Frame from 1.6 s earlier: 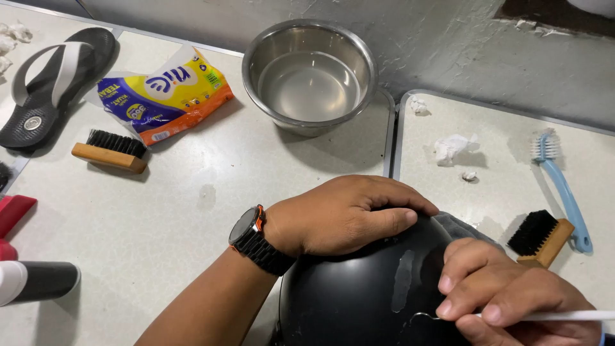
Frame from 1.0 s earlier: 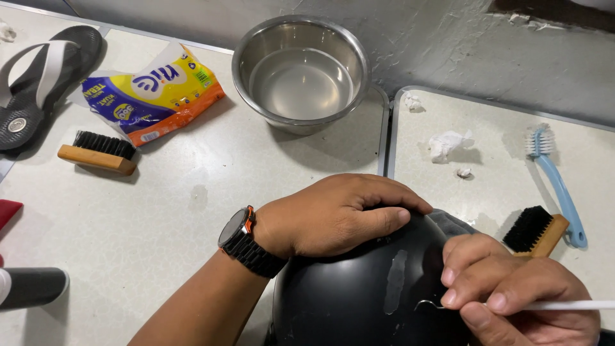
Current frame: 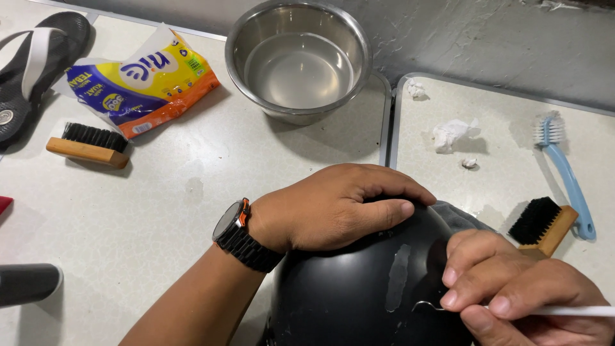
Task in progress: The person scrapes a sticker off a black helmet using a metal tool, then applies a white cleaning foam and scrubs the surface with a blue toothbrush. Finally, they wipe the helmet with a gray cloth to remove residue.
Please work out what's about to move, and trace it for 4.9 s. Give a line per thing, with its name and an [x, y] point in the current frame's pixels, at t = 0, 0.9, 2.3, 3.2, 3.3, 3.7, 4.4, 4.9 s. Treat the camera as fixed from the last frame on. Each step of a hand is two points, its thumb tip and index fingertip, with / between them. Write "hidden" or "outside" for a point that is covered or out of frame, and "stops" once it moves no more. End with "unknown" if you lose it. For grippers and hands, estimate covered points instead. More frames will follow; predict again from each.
black helmet: [365, 283] [367, 280] [368, 280] [368, 280] [367, 276] [373, 266] [372, 276] [370, 280]
metal hook pick with white handle: [533, 310] [536, 300] [538, 301] [534, 297] [534, 297] [536, 289] [547, 321] [419, 322]
left hand: [408, 209]/[434, 205] [409, 208]/[433, 204] [408, 207]/[433, 203] [407, 201]/[430, 198] [391, 177]/[411, 186] [400, 205]/[423, 185] [410, 212]/[437, 204] [411, 212]/[436, 205]
right hand: [467, 312]/[498, 311] [480, 303]/[509, 301] [481, 302]/[509, 303] [485, 300]/[513, 294] [487, 300]/[516, 294] [475, 295]/[502, 290] [468, 318]/[506, 313] outside/[464, 342]

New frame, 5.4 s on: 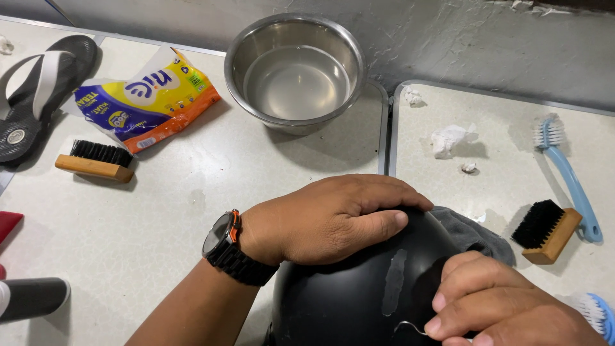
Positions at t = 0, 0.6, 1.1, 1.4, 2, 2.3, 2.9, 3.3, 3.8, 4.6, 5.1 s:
metal hook pick with white handle: [418, 330] [423, 332] [422, 335] [424, 335] [435, 338] [485, 340] [482, 339] [485, 341] outside stops
left hand: [401, 220]/[429, 210] [401, 219]/[427, 207] [401, 220]/[428, 205] [402, 221]/[428, 208] [400, 216]/[427, 205] [402, 217]/[427, 206] [402, 217]/[426, 204] [403, 217]/[426, 205] [401, 215]/[424, 203] stops
right hand: outside outside outside outside outside [466, 344]/[501, 344] [461, 341]/[495, 342] [464, 343]/[500, 344] outside outside outside

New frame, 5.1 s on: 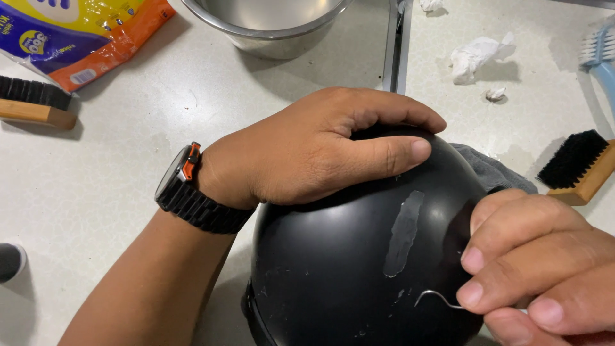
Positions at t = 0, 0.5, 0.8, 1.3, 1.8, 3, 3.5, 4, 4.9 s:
black helmet: [369, 246] [370, 244] [372, 245] [373, 247] [375, 246] [382, 244] [397, 248] [389, 243] [379, 271]
metal hook pick with white handle: [523, 311] [520, 316] [522, 319] [527, 322] [526, 324] hidden hidden [499, 345] outside
left hand: [423, 150]/[442, 132] [423, 150]/[445, 130] [424, 148]/[445, 131] [424, 149]/[443, 131] [423, 150]/[446, 132] [422, 147]/[443, 135] [378, 154]/[404, 144] [383, 158]/[409, 145] [396, 159]/[419, 135]
right hand: [493, 312]/[544, 317] [488, 314]/[544, 324] [500, 310]/[549, 315] [501, 321]/[538, 327] [497, 323]/[539, 327] unknown

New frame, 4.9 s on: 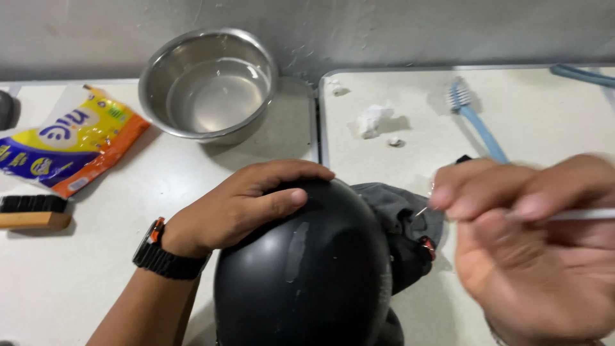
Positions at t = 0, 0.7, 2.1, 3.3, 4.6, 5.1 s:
black helmet: [303, 269] outside outside outside outside outside
metal hook pick with white handle: [548, 215] [451, 265] [483, 273] outside outside outside
left hand: [303, 196]/[329, 180] [186, 337]/[167, 290] [232, 340]/[231, 302] outside/[344, 321] outside/[358, 334] outside/[360, 332]
right hand: [501, 221]/[531, 215] [438, 316]/[448, 264] [459, 303]/[477, 275] outside outside outside

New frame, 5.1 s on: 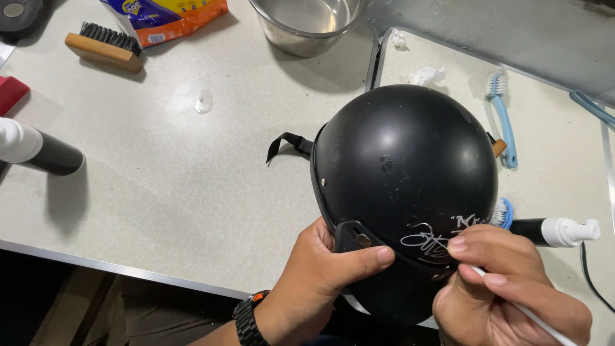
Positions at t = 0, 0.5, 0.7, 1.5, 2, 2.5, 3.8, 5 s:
black helmet: [404, 190] [404, 190] [404, 189] [405, 189] [404, 188] [404, 187] [367, 167] [363, 164]
metal hook pick with white handle: [507, 297] [505, 292] [501, 291] [494, 292] [498, 289] [492, 288] [444, 224] hidden
black foam pump bottle with white top: [550, 232] [550, 232] [550, 232] [550, 232] [550, 232] [550, 232] [550, 232] [456, 261]
left hand: [393, 253]/[392, 219] [391, 253]/[391, 220] [391, 253]/[392, 219] [390, 252]/[392, 221] [389, 252]/[388, 218] [387, 252]/[386, 220] [406, 251]/[394, 212] [384, 251]/[375, 215]
right hand: [471, 258]/[496, 277] [469, 258]/[498, 273] [466, 260]/[497, 276] [462, 255]/[489, 276] [463, 252]/[496, 276] [458, 252]/[492, 275] [436, 248]/[439, 226] [430, 266]/[493, 240]

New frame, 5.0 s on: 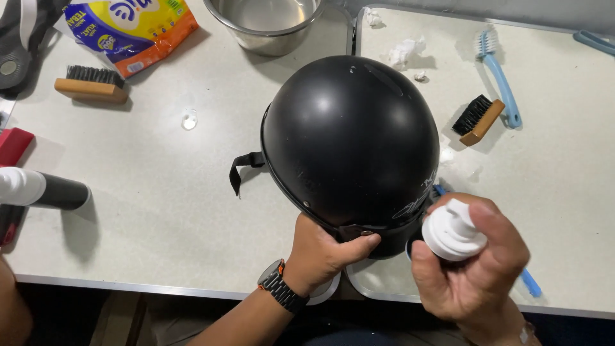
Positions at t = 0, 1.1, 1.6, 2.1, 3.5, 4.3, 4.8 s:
black foam pump bottle with white top: [446, 235] [403, 240] [450, 243] [561, 210] stops
long blue brush with white bristles: [527, 279] [527, 279] [527, 279] [527, 279] [472, 278] [507, 267] [526, 273]
left hand: [379, 236]/[367, 201] [378, 236]/[369, 210] [377, 235]/[367, 205] [373, 232]/[364, 205] [374, 234]/[365, 218] stops
right hand: [423, 244]/[480, 209] [379, 245]/[406, 209] [429, 243]/[526, 195] [525, 212]/[607, 192] [438, 267]/[443, 255] [469, 246]/[482, 243] [488, 273]/[512, 269]

